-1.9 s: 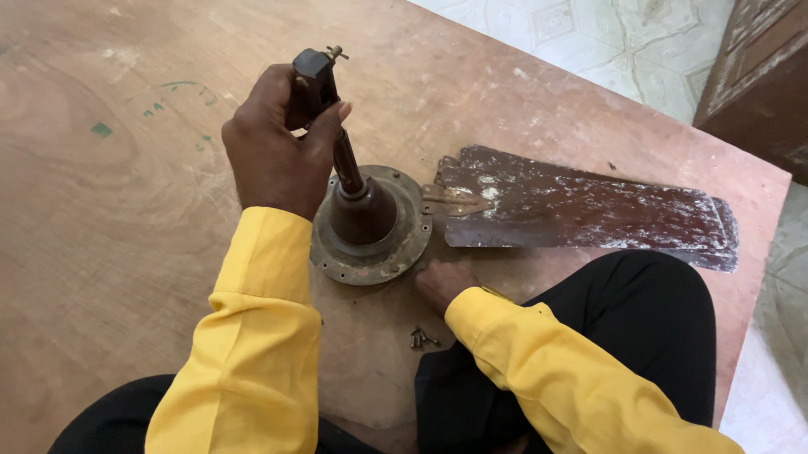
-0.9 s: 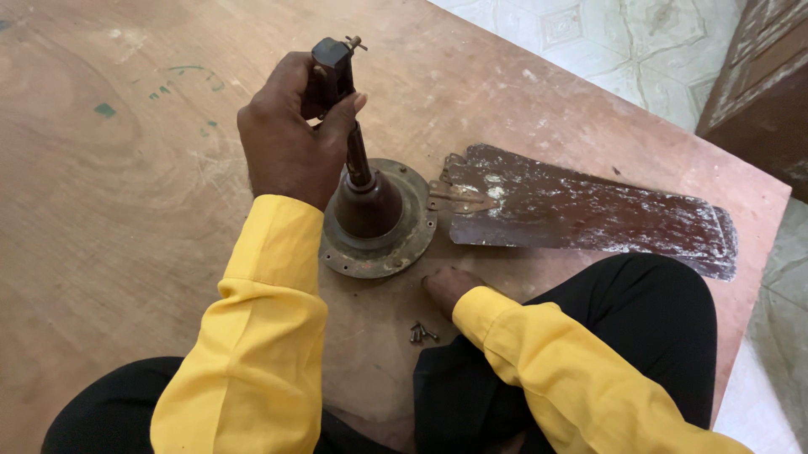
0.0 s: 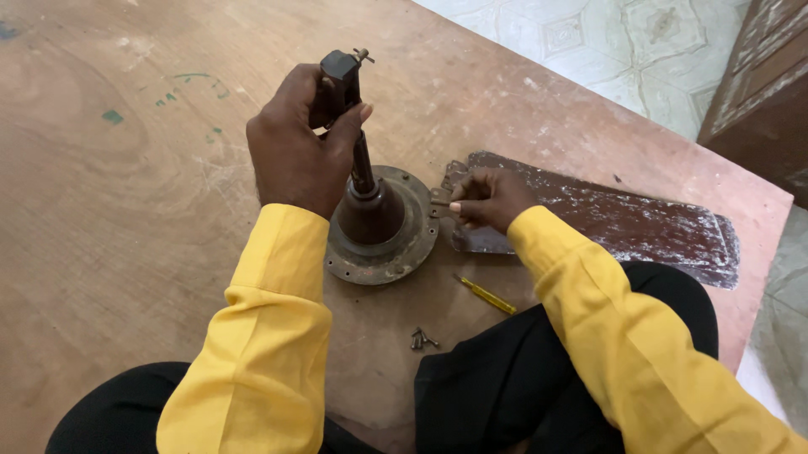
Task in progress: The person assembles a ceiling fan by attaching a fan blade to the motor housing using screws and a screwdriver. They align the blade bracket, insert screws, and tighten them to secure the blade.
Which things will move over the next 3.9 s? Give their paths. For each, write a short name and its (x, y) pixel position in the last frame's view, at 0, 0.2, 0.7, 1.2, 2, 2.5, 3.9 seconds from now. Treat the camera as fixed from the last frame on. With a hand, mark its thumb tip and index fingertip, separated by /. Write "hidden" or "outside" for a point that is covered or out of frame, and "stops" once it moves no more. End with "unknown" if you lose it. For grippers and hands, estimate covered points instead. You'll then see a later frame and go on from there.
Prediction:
paint-flecked brown fan blade: (593, 227) (593, 227) (593, 227) (593, 227) (592, 231) (588, 235) (550, 240)
left hand: (369, 108)/(338, 89) (370, 108)/(340, 86) (371, 108)/(342, 83) (376, 108)/(345, 81) (367, 113)/(336, 87) (365, 116)/(333, 90) (387, 109)/(355, 93)
right hand: (454, 206)/(458, 197) (451, 203)/(461, 193) (453, 198)/(443, 188) (446, 194)/(440, 186) (450, 240)/(447, 189) (449, 229)/(440, 196) (448, 221)/(436, 195)

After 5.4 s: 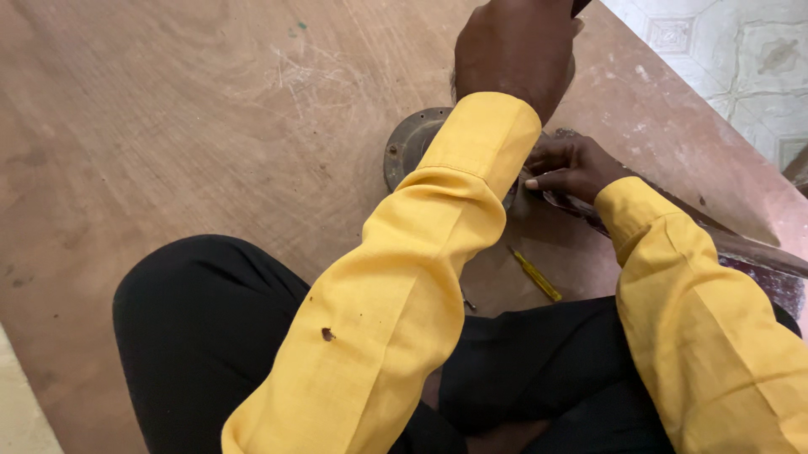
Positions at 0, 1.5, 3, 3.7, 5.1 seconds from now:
ceiling fan motor with downrod: (480, 120) (488, 120) (508, 128) (503, 129) (514, 135)
paint-flecked brown fan blade: (688, 227) (666, 225) (728, 215) stops
yellow screwdriver: (535, 275) (535, 275) (535, 275) (503, 267) (550, 171)
left hand: (571, 23)/(558, 4) (575, 33)/outside (578, 37)/(558, 1) (568, 42)/(550, 7) (573, 41)/(557, 1)
right hand: (534, 184)/(519, 158) (530, 190)/(522, 170) (536, 232)/(550, 231) (523, 287)/(522, 277) (569, 172)/(558, 165)

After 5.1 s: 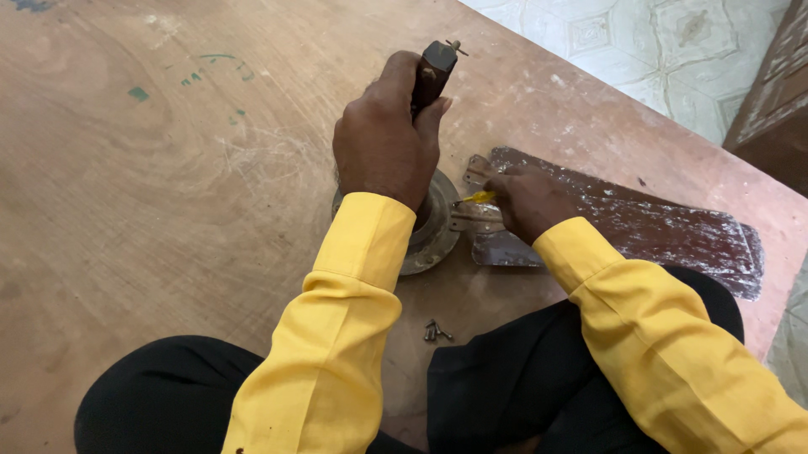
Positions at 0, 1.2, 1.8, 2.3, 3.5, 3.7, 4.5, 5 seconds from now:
yellow screwdriver: (482, 197) (476, 195) (472, 196) (468, 193) (464, 194) (462, 194) (486, 224) (480, 294)
right hand: (498, 195)/(488, 190) (492, 189)/(486, 187) (487, 182)/(486, 183) (472, 176)/(481, 178) (462, 181)/(481, 175) (469, 181)/(481, 175) (492, 218)/(490, 212) (480, 272)/(474, 260)

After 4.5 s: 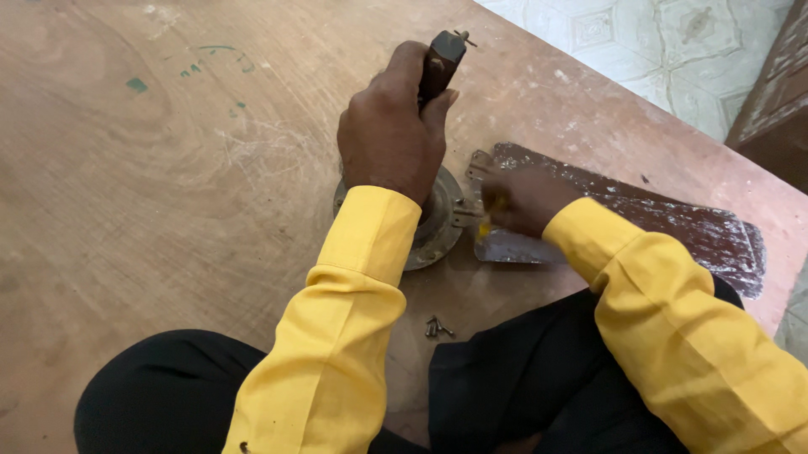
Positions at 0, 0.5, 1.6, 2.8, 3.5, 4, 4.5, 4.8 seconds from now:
ceiling fan motor with downrod: (422, 184) (422, 183) (432, 179) (433, 183) (438, 183) stops
yellow screwdriver: (487, 219) (481, 290) (450, 292) stops
right hand: (493, 213)/(491, 207) (481, 267)/(475, 255) (476, 177)/(476, 175) (475, 195)/(482, 196) (511, 166)/(501, 170) (473, 256)/(477, 191) (482, 247)/(476, 190) (484, 253)/(476, 191)

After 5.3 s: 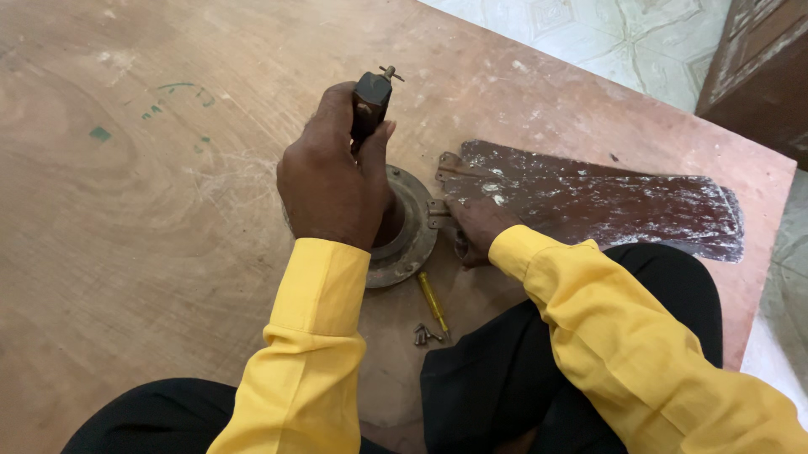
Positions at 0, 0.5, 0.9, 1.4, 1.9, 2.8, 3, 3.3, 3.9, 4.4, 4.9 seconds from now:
small metal screw: hidden hidden hidden hidden hidden hidden hidden hidden (433, 191) (433, 209) (432, 210)
right hand: (465, 269)/(450, 200) (464, 271)/(449, 199) (464, 271)/(449, 198) (464, 272)/(447, 196) (464, 273)/(446, 199) (457, 274)/(446, 190) (458, 225)/(462, 187) (474, 205)/(459, 202) (441, 194)/(436, 185) (441, 205)/(432, 199) (440, 205)/(432, 197)

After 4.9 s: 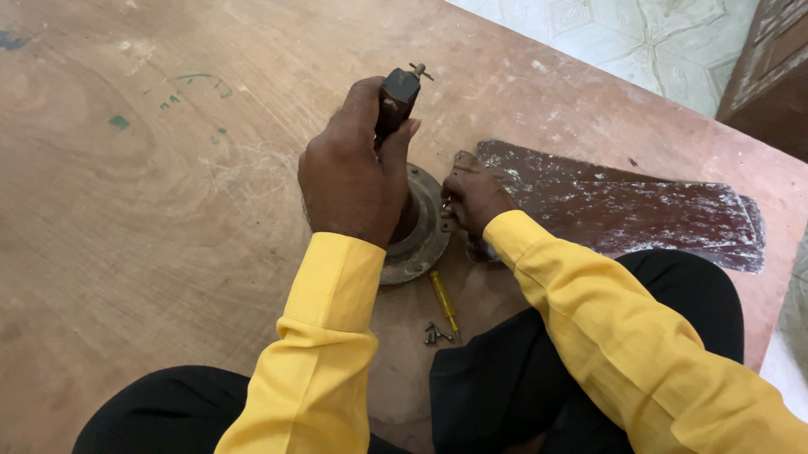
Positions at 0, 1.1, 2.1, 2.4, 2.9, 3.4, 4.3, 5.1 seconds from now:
yellow screwdriver: (444, 301) (444, 301) (444, 301) (441, 297) (436, 289) (475, 179) (460, 184) (463, 184)
left hand: (413, 117)/(387, 85) (413, 118)/(387, 87) (415, 121)/(388, 85) (423, 127)/(400, 92) (421, 131)/(400, 103) (418, 128)/(394, 96) stops
right hand: (455, 202)/(446, 194) (443, 202)/(449, 196) (452, 248)/(460, 239) (438, 301)/(447, 293) (451, 314)/(449, 289) (474, 183)/(476, 148) (466, 185)/(460, 154) (465, 181)/(467, 150)

